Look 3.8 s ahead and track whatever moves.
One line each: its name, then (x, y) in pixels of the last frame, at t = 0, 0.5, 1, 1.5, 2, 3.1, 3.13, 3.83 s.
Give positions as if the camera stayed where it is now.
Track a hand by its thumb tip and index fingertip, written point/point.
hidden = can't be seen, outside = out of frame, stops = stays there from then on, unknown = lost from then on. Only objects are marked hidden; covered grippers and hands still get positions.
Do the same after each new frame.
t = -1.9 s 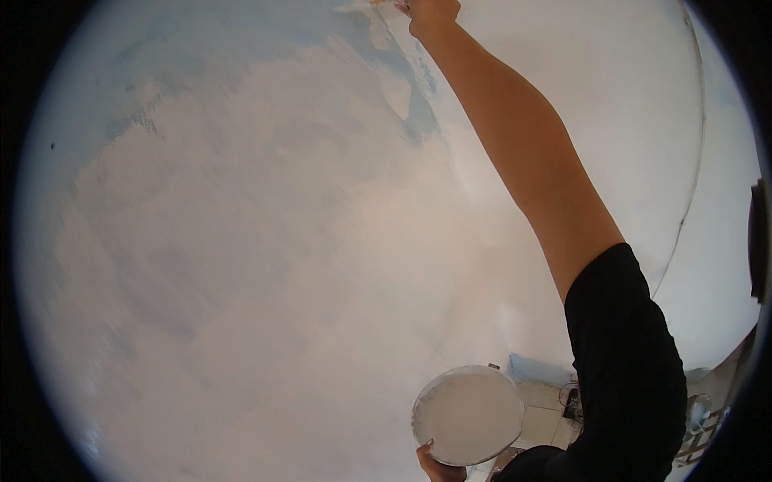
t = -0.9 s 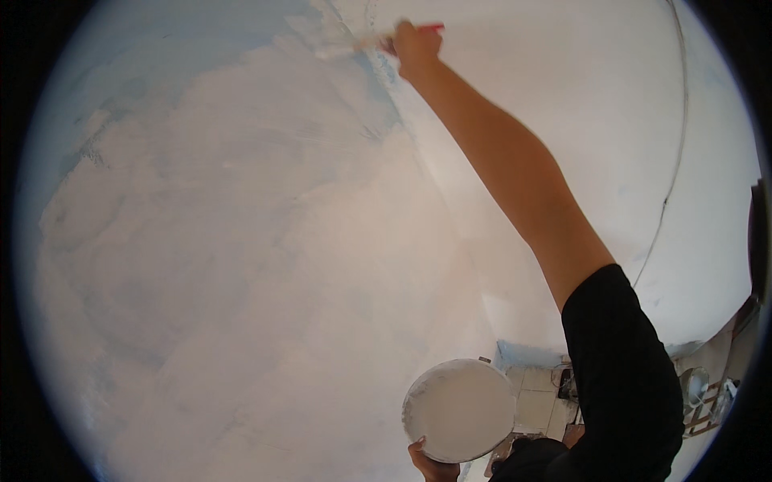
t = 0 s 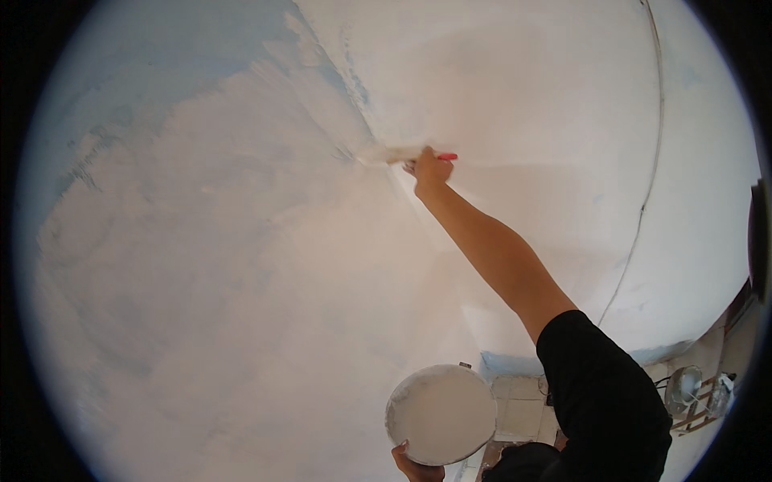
paintbrush with red-tipped handle: (398, 154) (338, 71) (348, 105) (423, 172) (361, 138) (389, 159) (370, 150) (416, 152)
right hand: (421, 138)/(424, 140) (367, 66)/(367, 71) (371, 78)/(375, 84) (423, 152)/(426, 158) (390, 123)/(387, 126) (382, 141)/(385, 144) (364, 133)/(366, 139) (420, 128)/(423, 132)

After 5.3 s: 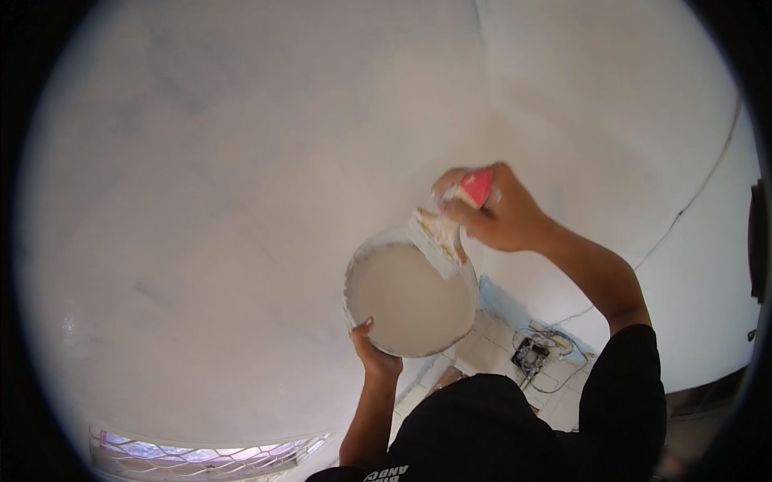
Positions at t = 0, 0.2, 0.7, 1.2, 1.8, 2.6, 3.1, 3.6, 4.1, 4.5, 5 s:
paintbrush with red-tipped handle: (449, 222) (453, 231) (474, 211) (498, 63) outside outside (492, 44) outside outside outside outside
round paint bucket: (410, 293) (410, 293) (413, 296) (413, 297) (417, 307) (414, 307) (414, 307) (417, 305) (416, 305) (421, 303) (424, 303)
left hand: (363, 323)/(379, 298) (363, 320)/(379, 297) (363, 320)/(380, 299) (363, 324)/(380, 300) (368, 331)/(383, 311) (362, 330)/(382, 311) (362, 329)/(381, 309) (366, 328)/(384, 307) (364, 326)/(384, 306) (371, 326)/(391, 305) (373, 330)/(393, 311)
right hand: (449, 207)/(446, 205) (461, 206)/(454, 205) (482, 187)/(477, 187) (523, 45)/(515, 49) outside outside (506, 33)/(508, 42) outside outside outside outside

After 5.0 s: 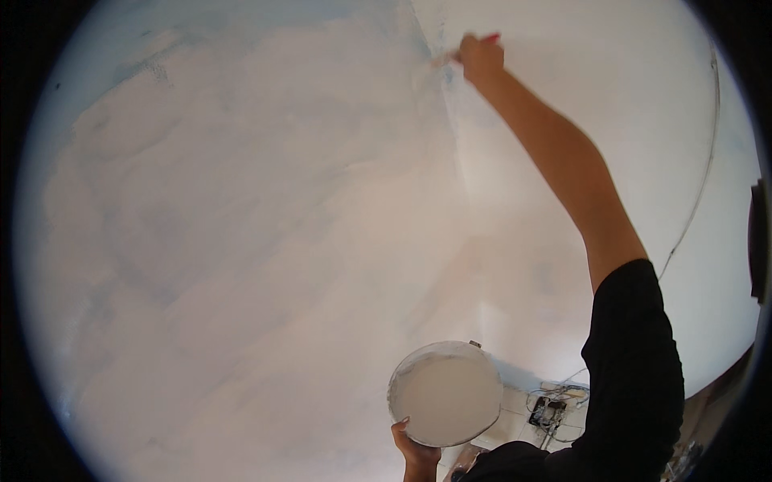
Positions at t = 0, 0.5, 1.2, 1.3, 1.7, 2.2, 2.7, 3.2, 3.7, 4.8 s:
paintbrush with red-tipped handle: (449, 58) (484, 175) (479, 142) (495, 205) (504, 237) (489, 83) (450, 368) (450, 369) (466, 354) (472, 346)
round paint bucket: (445, 393) (439, 394) (440, 393) (441, 391) (437, 389) (434, 393) (433, 395) (428, 396) (432, 394) (440, 394)
right hand: (461, 47)/(471, 54) (503, 168)/(497, 172) (494, 141)/(491, 140) (508, 201)/(506, 203) (517, 228)/(517, 233) (519, 85)/(513, 84) (441, 369)/(445, 366) (446, 373)/(448, 370) (460, 351)/(463, 350) (469, 333)/(465, 334)

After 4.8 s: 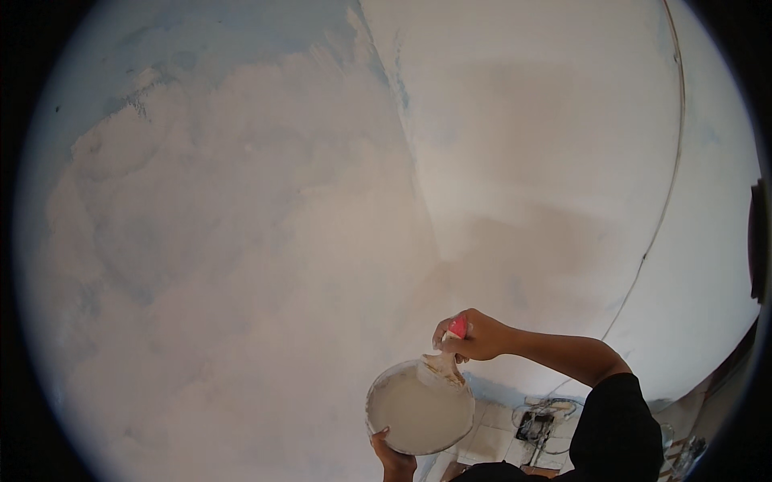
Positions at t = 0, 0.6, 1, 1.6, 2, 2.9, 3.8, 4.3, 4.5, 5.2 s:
paintbrush with red-tipped handle: (448, 358) (454, 253) (410, 90) (429, 114) hidden hidden hidden (420, 202) (422, 109) (410, 107)
round paint bucket: (421, 407) (422, 405) (441, 404) (444, 405) (442, 404) (444, 404) (444, 405) (441, 407) (443, 407) (436, 406)
left hand: (383, 430)/(390, 409) (383, 431)/(392, 410) (399, 427)/(408, 407) (399, 428)/(413, 409) (403, 430)/(416, 410) (414, 434)/(416, 415) (403, 429)/(416, 412) (400, 430)/(413, 413) (404, 433)/(418, 415) (401, 436)/(408, 418)
right hand: (444, 346)/(440, 347) (458, 230)/(455, 233) (402, 83)/(404, 82) (418, 105)/(425, 101) (377, 5)/(389, 10) (369, 19)/(378, 20) (391, 27)/(402, 29) (421, 209)/(429, 210) (408, 105)/(416, 101) (399, 95)/(406, 95)

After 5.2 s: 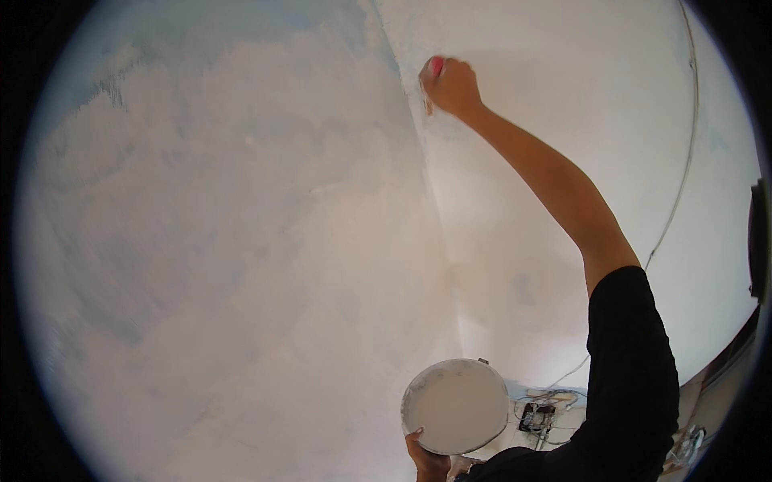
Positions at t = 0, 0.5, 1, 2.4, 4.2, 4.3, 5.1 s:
paintbrush with red-tipped handle: (431, 94) (427, 14) (478, 212) (481, 435) (481, 382) (483, 381) (507, 369)
round paint bucket: (455, 406) (463, 403) (458, 405) (444, 419) (436, 416) (439, 417) (441, 422)
left hand: (421, 437)/(426, 418) (425, 431)/(432, 411) (416, 430)/(427, 414) (405, 455)/(414, 431) (416, 453)/(412, 434) stops
right hand: (420, 81)/(426, 81) (459, 7)/(458, 14) (491, 188)/(489, 191) (511, 431)/(492, 433) (498, 366)/(493, 370) (500, 362)/(498, 367) (517, 348)/(517, 350)

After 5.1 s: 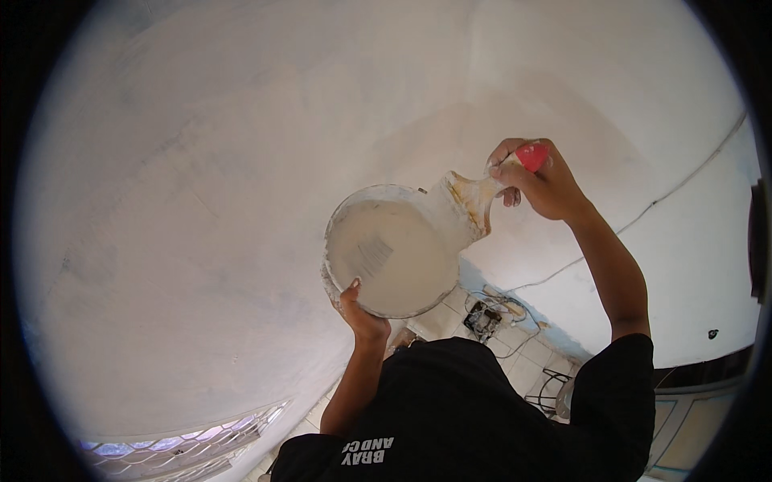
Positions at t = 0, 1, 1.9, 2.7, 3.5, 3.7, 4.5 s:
paintbrush with red-tipped handle: (480, 195) (487, 178) (497, 193) (545, 171) outside hidden hidden
round paint bucket: (391, 251) (394, 246) (406, 248) (401, 249) (401, 266) (411, 267) (410, 262)
left hand: (351, 283)/(358, 258) (347, 276)/(359, 251) (357, 272)/(371, 251) (355, 269)/(370, 249) (355, 281)/(366, 261) (361, 280)/(373, 259) (371, 281)/(376, 259)
right hand: (498, 172)/(497, 178) (511, 149)/(506, 153) (536, 193)/(529, 183) (567, 162)/(566, 160) unknown

